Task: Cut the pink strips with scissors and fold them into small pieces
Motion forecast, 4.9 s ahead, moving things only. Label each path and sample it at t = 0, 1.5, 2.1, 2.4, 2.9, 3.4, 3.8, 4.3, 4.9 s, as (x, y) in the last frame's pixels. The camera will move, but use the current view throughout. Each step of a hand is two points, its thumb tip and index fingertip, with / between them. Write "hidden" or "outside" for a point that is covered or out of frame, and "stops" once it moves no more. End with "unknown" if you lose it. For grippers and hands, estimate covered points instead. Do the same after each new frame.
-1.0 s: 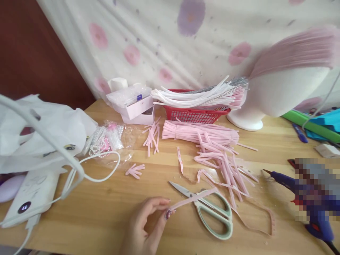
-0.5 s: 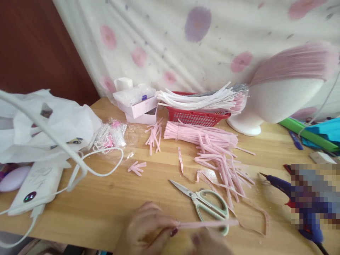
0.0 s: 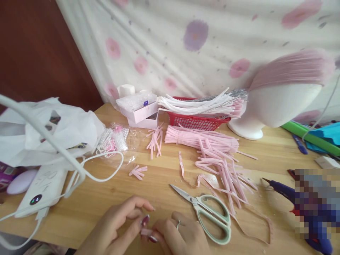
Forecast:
pink pipe cleaner strip: (149, 232) (174, 206) (174, 206) (172, 204) (169, 203) (193, 212) (189, 202) (171, 203) (174, 207)
small folded pink pipe cleaner piece: (142, 170) (162, 209) (165, 213) (163, 210) (162, 204) (161, 199) (164, 199) (170, 212) (172, 213)
left hand: (146, 212)/(150, 211) (162, 203)/(158, 200) (163, 201)/(162, 203) (164, 197)/(166, 193) (161, 192)/(167, 201) (158, 189)/(161, 195) (166, 193)/(165, 202) (169, 211)/(176, 211) (172, 209)/(177, 210)
right hand: (155, 228)/(157, 233) (183, 216)/(177, 215) (174, 209)/(171, 235) (171, 208)/(168, 236) (167, 208)/(162, 235) (176, 207)/(184, 232) (196, 205)/(189, 213) (186, 208)/(180, 207) (189, 212)/(184, 212)

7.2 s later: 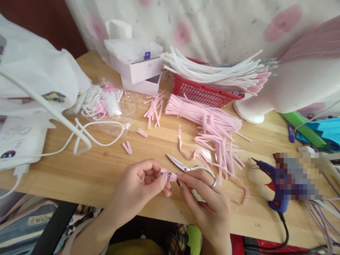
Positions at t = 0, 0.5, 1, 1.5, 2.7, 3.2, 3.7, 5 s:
pink pipe cleaner strip: (171, 176) (169, 179) (168, 180) (170, 174) (168, 176) (170, 179) (171, 168) (161, 177)
small folded pink pipe cleaner piece: (167, 176) (166, 177) (165, 178) (162, 174) (142, 149) stops
left hand: (170, 175)/(167, 180) (172, 181)/(168, 187) (170, 183)/(167, 190) (164, 175)/(163, 168) (164, 177)/(163, 193) (174, 183)/(172, 185) (173, 173)/(168, 170) (160, 178)/(164, 177)
right hand: (184, 182)/(176, 181) (185, 188)/(174, 187) (182, 188)/(172, 187) (184, 178)/(176, 177) (176, 177)/(170, 174) (181, 177)/(174, 174) (183, 177)/(174, 168) (174, 178)/(162, 178)

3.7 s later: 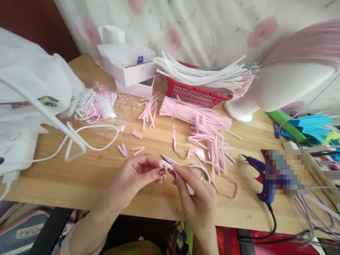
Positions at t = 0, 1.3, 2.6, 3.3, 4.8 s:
pink pipe cleaner strip: (166, 166) (156, 176) (171, 170) (169, 170) (126, 146)
scissors with pale green handles: (180, 166) (180, 166) (174, 186) (175, 186) (185, 180)
left hand: (167, 171)/(163, 169) (155, 177)/(159, 175) (164, 175)/(162, 174) (165, 174)/(164, 173) (119, 146)/(122, 145)
right hand: (177, 175)/(169, 166) (168, 176)/(157, 177) (173, 218)/(174, 191) (169, 216)/(174, 191) unknown

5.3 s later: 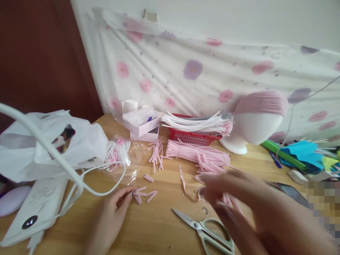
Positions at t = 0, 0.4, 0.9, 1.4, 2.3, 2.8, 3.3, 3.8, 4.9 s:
pink pipe cleaner strip: (140, 191) (136, 190) (136, 193) (138, 193) (136, 190) (132, 189) stops
pink pipe cleaner strip: hidden hidden (156, 151) (165, 148) (177, 154) (189, 228) (204, 238) (200, 253) (200, 224)
left hand: (132, 192)/(136, 189) (127, 191)/(132, 189) (128, 196)/(134, 192) (130, 196)/(134, 194) (130, 195)/(133, 195) (171, 217)/(176, 228) (197, 231)/(203, 235) (184, 234)/outside (186, 219)/(183, 218)
right hand: (192, 181)/(184, 173) (164, 160)/(162, 161) (156, 158)/(159, 163) (170, 154)/(171, 158) (187, 154)/(187, 159) (211, 220)/(207, 218) (212, 241)/(206, 253) (222, 252)/outside (198, 229)/(204, 244)

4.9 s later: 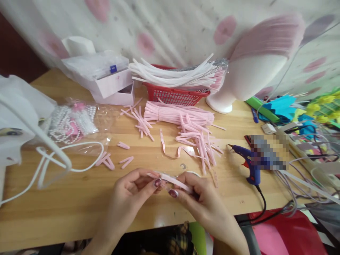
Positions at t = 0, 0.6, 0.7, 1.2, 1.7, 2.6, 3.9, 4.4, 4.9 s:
pink pipe cleaner strip: (174, 181) (151, 183) (152, 182) (153, 179) (156, 183) (159, 183) (159, 181) (158, 181) (161, 182)
left hand: (160, 180)/(157, 178) (147, 174)/(151, 170) (147, 175)/(151, 169) (150, 180)/(154, 174) (149, 177)/(153, 176) (149, 173)/(149, 174) (155, 179)/(155, 176) (155, 179)/(155, 175) (157, 184)/(159, 180)
right hand: (171, 186)/(177, 196) (162, 183)/(155, 173) (160, 183)/(153, 175) (160, 181)/(151, 183) (163, 186)/(153, 185) (173, 182)/(167, 188) (161, 178)/(162, 193) (162, 182)/(160, 189) (166, 182)/(165, 190)

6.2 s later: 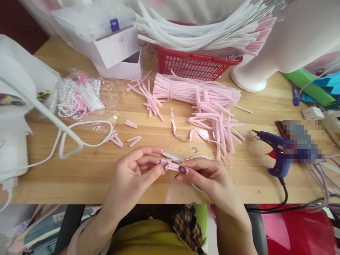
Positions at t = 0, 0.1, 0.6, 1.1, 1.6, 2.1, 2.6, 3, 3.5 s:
pink pipe cleaner strip: (173, 166) (173, 166) (171, 168) (170, 167) (166, 167) (179, 167) (188, 162) (171, 166) (167, 169)
left hand: (168, 162)/(163, 152) (168, 164)/(163, 153) (165, 162)/(162, 154) (164, 162)/(161, 152) (165, 167)/(163, 148) (167, 173)/(174, 157) (152, 153)/(152, 139) (168, 161)/(173, 157) (167, 170)/(165, 166)
right hand: (179, 169)/(175, 170) (179, 170)/(175, 172) (177, 171)/(174, 175) (176, 169)/(174, 175) (173, 172)/(167, 170) (182, 160)/(172, 156) (194, 156)/(185, 151) (179, 159)/(171, 158) (173, 162)/(169, 158)

